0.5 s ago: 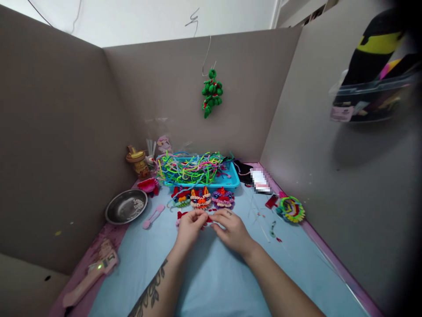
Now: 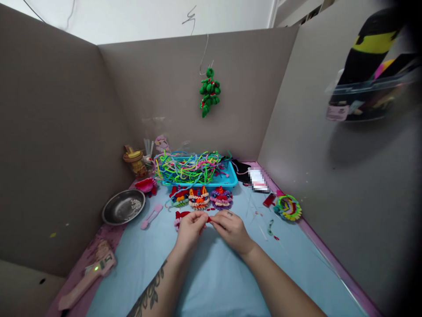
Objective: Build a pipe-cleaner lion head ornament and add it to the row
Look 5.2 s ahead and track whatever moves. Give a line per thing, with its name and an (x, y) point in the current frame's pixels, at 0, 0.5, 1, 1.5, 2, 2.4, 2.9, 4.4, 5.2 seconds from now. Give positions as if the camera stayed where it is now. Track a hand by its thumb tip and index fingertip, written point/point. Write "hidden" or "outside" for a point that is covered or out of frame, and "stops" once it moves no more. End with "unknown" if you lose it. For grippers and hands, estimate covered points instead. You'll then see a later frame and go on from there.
left hand: (208, 214)/(207, 218) (208, 214)/(207, 216) (208, 215)/(208, 217) (208, 215)/(208, 217) (206, 215)/(206, 216) (210, 217)/(211, 217) (215, 223)/(217, 229) (216, 224)/(215, 232) (212, 218)/(213, 228)
right hand: (215, 222)/(208, 220) (214, 222)/(208, 219) (214, 222)/(209, 222) (214, 221)/(209, 222) (213, 219)/(209, 219) (218, 215)/(215, 220) (217, 215)/(217, 220) (218, 215)/(217, 222) (212, 216)/(214, 218)

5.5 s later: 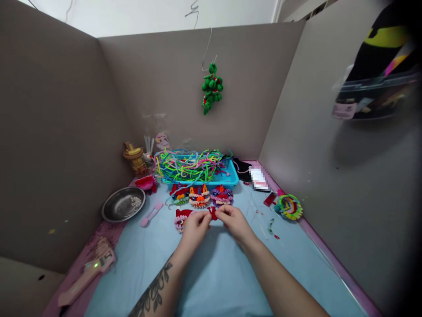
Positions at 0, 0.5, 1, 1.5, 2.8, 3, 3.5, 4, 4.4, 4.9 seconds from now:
left hand: (211, 215)/(213, 221) (208, 213)/(208, 218) (207, 213)/(207, 217) (211, 214)/(210, 220) (207, 213)/(208, 214) (205, 212)/(206, 212) (209, 213)/(210, 216) (209, 215)/(211, 217) (186, 203)/(186, 198) (90, 287)/(85, 279)
right hand: (215, 212)/(217, 217) (215, 214)/(217, 218) (215, 213)/(218, 218) (214, 218)/(216, 223) (211, 217)/(213, 223) (211, 218)/(211, 223) (213, 215)/(213, 221) (210, 221)/(217, 227) (211, 218)/(216, 225) (208, 226)/(213, 231)

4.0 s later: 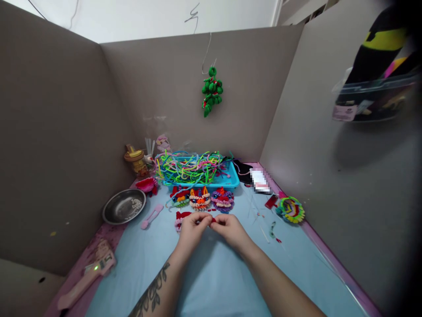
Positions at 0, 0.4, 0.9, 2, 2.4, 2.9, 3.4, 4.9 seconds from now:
small red ribbon piece: (214, 220) (214, 217) (210, 224) (204, 248) (204, 249) (203, 249) (202, 247) (209, 227)
pink hot glue gun: (88, 278) (88, 278) (88, 278) (88, 278) (88, 278) (88, 278) (88, 278) (203, 273)
left hand: (210, 218)/(212, 219) (187, 206)/(186, 200) (90, 291)/(85, 283) (200, 248)/(200, 255) (201, 247)/(197, 250) (202, 249)/(206, 251) (193, 247)/(196, 235) (201, 294)/(203, 277)
right hand: (210, 224)/(218, 230) (211, 221)/(216, 228) (209, 229)/(214, 235) (203, 258)/(207, 260) (203, 258)/(208, 260) (204, 260)/(206, 264) (202, 256)/(206, 260) (206, 234)/(208, 238)

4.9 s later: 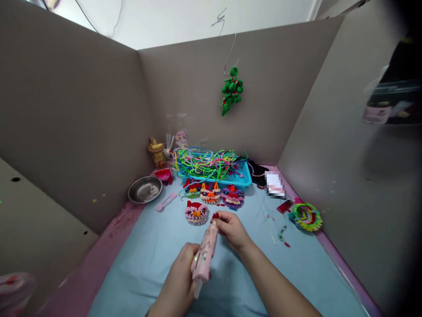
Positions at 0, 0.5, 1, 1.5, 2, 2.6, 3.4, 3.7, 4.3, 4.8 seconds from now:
pink hot glue gun: (206, 251) (206, 248) (204, 247) (204, 247) (189, 242) (118, 234) stops
left hand: (203, 268)/(206, 256) (202, 264)/(203, 260) (200, 260)/(200, 261) (200, 262)/(201, 259) (183, 260)/(180, 233) (123, 229)/(119, 221) (213, 215)/(212, 218) stops

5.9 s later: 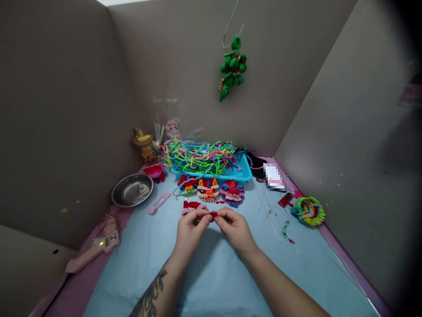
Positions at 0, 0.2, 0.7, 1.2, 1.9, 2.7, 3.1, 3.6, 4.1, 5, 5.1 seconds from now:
small red ribbon piece: (214, 215) (215, 215) (214, 215) (216, 214) (220, 221) (216, 215) (215, 214) (215, 215) (215, 214) (217, 217) (217, 219)
left hand: (211, 217)/(211, 217) (211, 218)/(210, 218) (210, 219)/(214, 216) (213, 220)/(214, 217) (212, 229)/(219, 225) (211, 221)/(214, 219) (216, 223)/(214, 214) (214, 221)/(214, 216) (214, 222)/(214, 215) (211, 220)/(214, 220) (211, 221)/(215, 221)

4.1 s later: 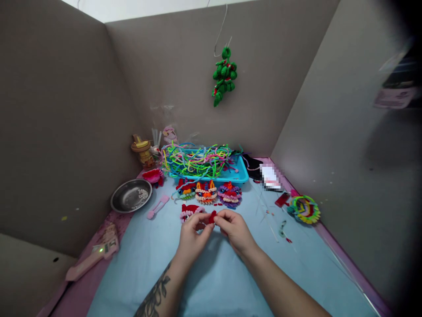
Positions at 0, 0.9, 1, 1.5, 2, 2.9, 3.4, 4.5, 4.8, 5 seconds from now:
left hand: (211, 224)/(212, 217) (209, 223)/(212, 222) (208, 223)/(213, 223) (208, 224)/(212, 218) (209, 225)/(212, 221) (209, 220)/(207, 221) (209, 220)/(207, 223) (206, 231)/(210, 227) stops

